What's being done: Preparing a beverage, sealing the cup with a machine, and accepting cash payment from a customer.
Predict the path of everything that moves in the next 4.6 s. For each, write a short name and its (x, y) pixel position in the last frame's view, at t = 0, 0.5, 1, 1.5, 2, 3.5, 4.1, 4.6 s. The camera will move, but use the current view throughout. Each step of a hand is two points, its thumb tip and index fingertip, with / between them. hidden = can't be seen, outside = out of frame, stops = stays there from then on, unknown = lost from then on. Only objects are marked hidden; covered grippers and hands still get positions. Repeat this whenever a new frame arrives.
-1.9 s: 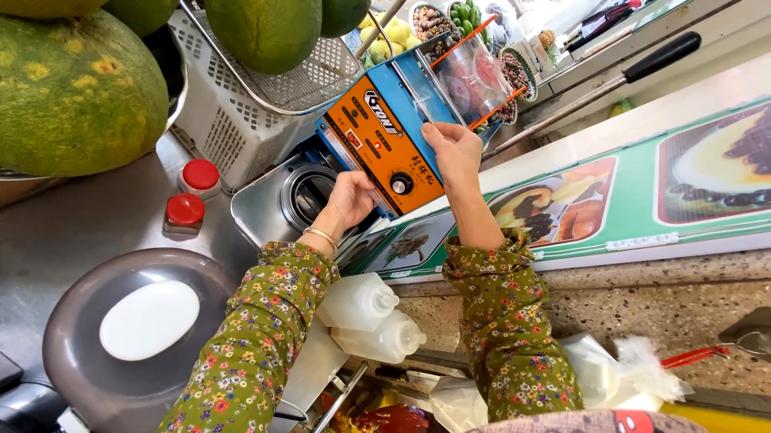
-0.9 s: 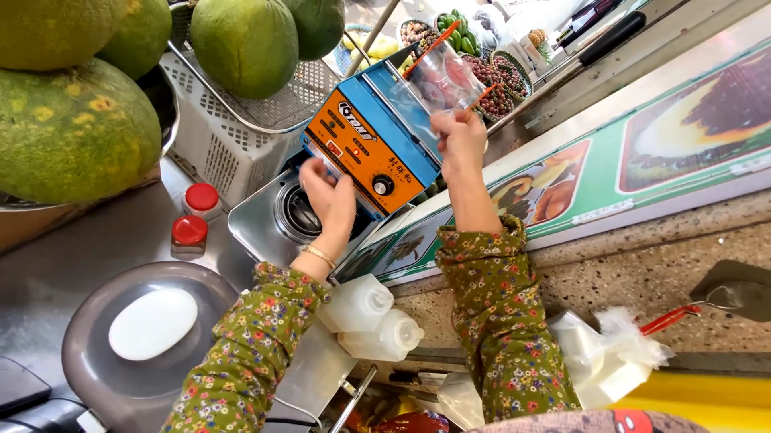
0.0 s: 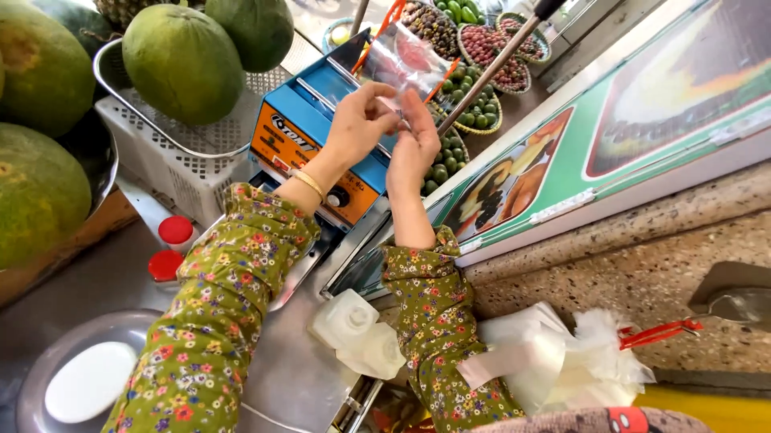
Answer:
clear plastic sealing film: (392, 106) (386, 96) (382, 102) (360, 101) (364, 98) (383, 99) (371, 101) (377, 101)
left hand: (398, 114)/(395, 93) (370, 66)/(366, 55) (358, 111)/(377, 75) (330, 60)/(331, 59) (330, 88)/(336, 48) (371, 110)/(378, 91) (338, 91)/(341, 93) (296, 61)/(312, 42)
right hand: (404, 128)/(417, 94) (414, 129)/(429, 105) (393, 112)/(389, 105) (389, 114)/(392, 101) (389, 126)/(398, 100) (393, 111)/(393, 108) (401, 115)/(406, 103) (413, 115)/(422, 111)

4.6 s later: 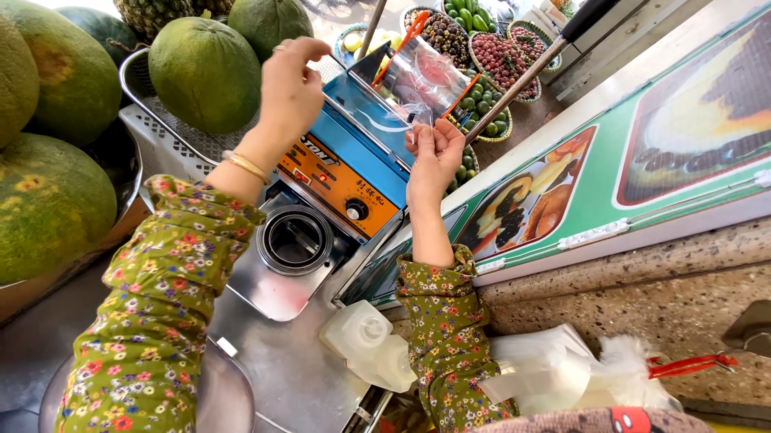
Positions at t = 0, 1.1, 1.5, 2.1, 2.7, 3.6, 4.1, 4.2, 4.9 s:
clear plastic sealing film: (392, 113) (392, 121) (384, 119) (376, 108) (375, 107) (372, 103) (379, 109) (384, 108) (407, 120)
left hand: (314, 73)/(330, 55) (413, 180)/(410, 149) (411, 181)/(410, 163) (407, 171)/(407, 150) (408, 171)/(407, 150) (411, 169)/(409, 143) (392, 165)/(391, 130) (380, 151)/(390, 125) (383, 121)/(387, 116)
right hand: (428, 127)/(436, 123) (426, 129)/(429, 118) (432, 76)/(446, 62) (459, 50)/(486, 52) (416, 47)/(441, 44) (423, 39)/(441, 31) (400, 129)/(406, 108) (399, 122)/(408, 99) (433, 111)/(426, 116)

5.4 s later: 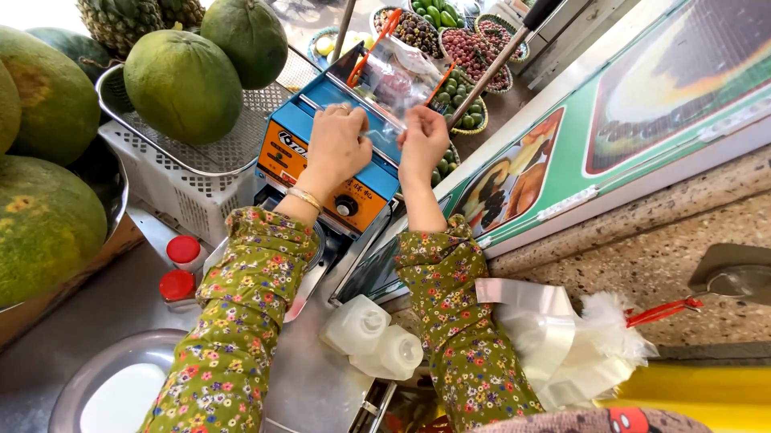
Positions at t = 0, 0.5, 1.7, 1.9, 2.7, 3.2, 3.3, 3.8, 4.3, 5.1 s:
clear plastic sealing film: (383, 118) (377, 118) (382, 100) (382, 107) (374, 101) (380, 108) (380, 105) (356, 118) (346, 175) (346, 175)
left hand: (363, 137)/(362, 131) (380, 153)/(381, 134) (388, 147)/(377, 129) (387, 149)/(377, 118) (382, 143)/(375, 135) (384, 139)/(379, 126) (386, 139)/(375, 125) (333, 167)/(316, 125) outside outside
right hand: (413, 110)/(413, 112) (398, 127)/(404, 116) (395, 119)/(390, 107) (390, 122)/(388, 110) (389, 120)/(388, 110) (398, 117)/(399, 110) (402, 110)/(405, 105) (412, 89)/(415, 83) outside outside

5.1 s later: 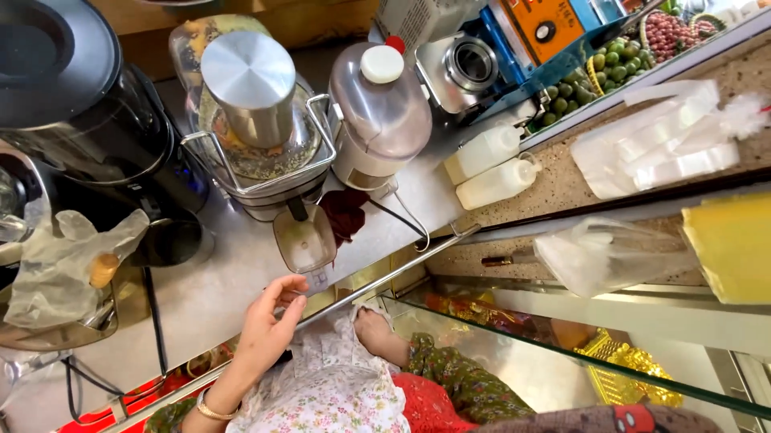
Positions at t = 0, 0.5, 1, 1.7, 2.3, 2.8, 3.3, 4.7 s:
stack of folded banknotes: hidden (354, 221) (346, 192) (322, 143) (354, 133) (359, 125) (369, 137) (355, 139)
left hand: (301, 301)/(302, 280) (325, 199)/(364, 184) (322, 147)/(335, 147) (279, 123)/(301, 84) (320, 120)/(316, 83) (324, 113)/(324, 84) (330, 108)/(357, 86) (319, 116)/(335, 88)
right hand: (366, 331)/(364, 326) (378, 230)/(388, 216) (357, 175)/(352, 169) (374, 158)/(341, 102) (374, 114)/(369, 117) (388, 112)/(378, 99) (407, 132)/(408, 106) (401, 169)/(387, 146)

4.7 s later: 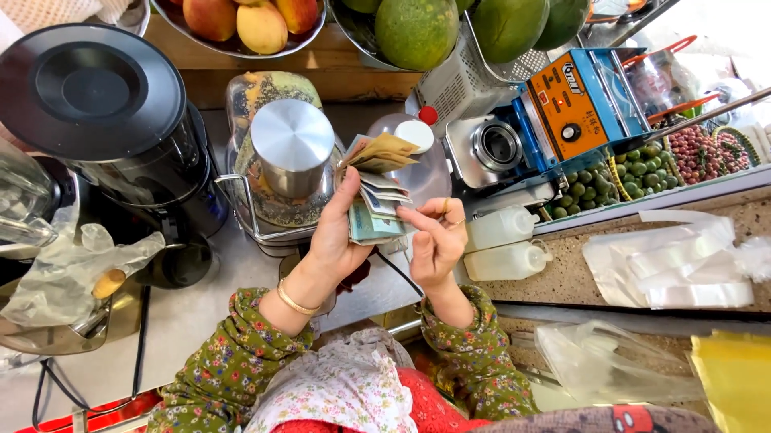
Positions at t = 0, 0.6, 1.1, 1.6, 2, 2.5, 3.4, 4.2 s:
stack of folded banknotes: (378, 195) (385, 197) (392, 207) (386, 200) (389, 212) (384, 200) (354, 190) (349, 199)
pink banknote: hidden hidden hidden hidden hidden (399, 189) hidden (376, 143)
left hand: (348, 168)/(369, 145) (357, 172)/(378, 144) (377, 195)/(397, 170) (356, 168)/(378, 155) (369, 180)/(394, 172) (358, 175)/(378, 157) (315, 156)/(357, 147) (320, 157)/(356, 151)
right hand: (417, 232)/(407, 206) (419, 209)/(420, 207) (432, 178)/(447, 167) (415, 203)/(423, 201) (410, 199)/(431, 190) (418, 191)/(439, 171) (400, 46)/(395, 40) (392, 183)/(383, 158)

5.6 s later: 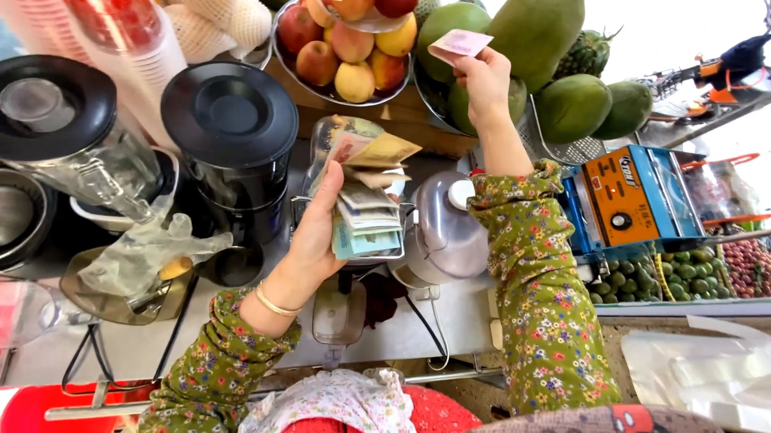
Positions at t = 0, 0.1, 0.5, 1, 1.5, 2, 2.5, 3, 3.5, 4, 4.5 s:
stack of folded banknotes: (367, 198) (362, 199) (349, 193) (351, 196) (363, 211) (366, 206) (381, 217) (365, 214) (345, 202) (343, 198) (349, 198)
pair of yellowish-brown banknotes: hidden hidden hidden hidden hidden hidden (398, 155) (403, 155) (461, 103) (378, 180) (459, 85)
left hand: (330, 167)/(366, 152) (324, 169)/(362, 154) (320, 178)/(355, 166) (325, 183)/(356, 170) (334, 184)/(361, 167) (338, 181)/(357, 159) (354, 188)/(371, 168) (336, 180)/(361, 163) (313, 171)/(340, 157) (309, 161)/(324, 138) (308, 168)/(356, 157)
right hand: (455, 60)/(449, 46) (457, 53)/(451, 42) (466, 45)/(458, 34) (466, 51)/(481, 43) (387, 206)/(395, 196) (438, 166)/(435, 161) (401, 173)/(420, 160) (427, 157)/(430, 149) (490, 86)/(501, 73) (381, 204)/(385, 169) (486, 77)/(487, 75)

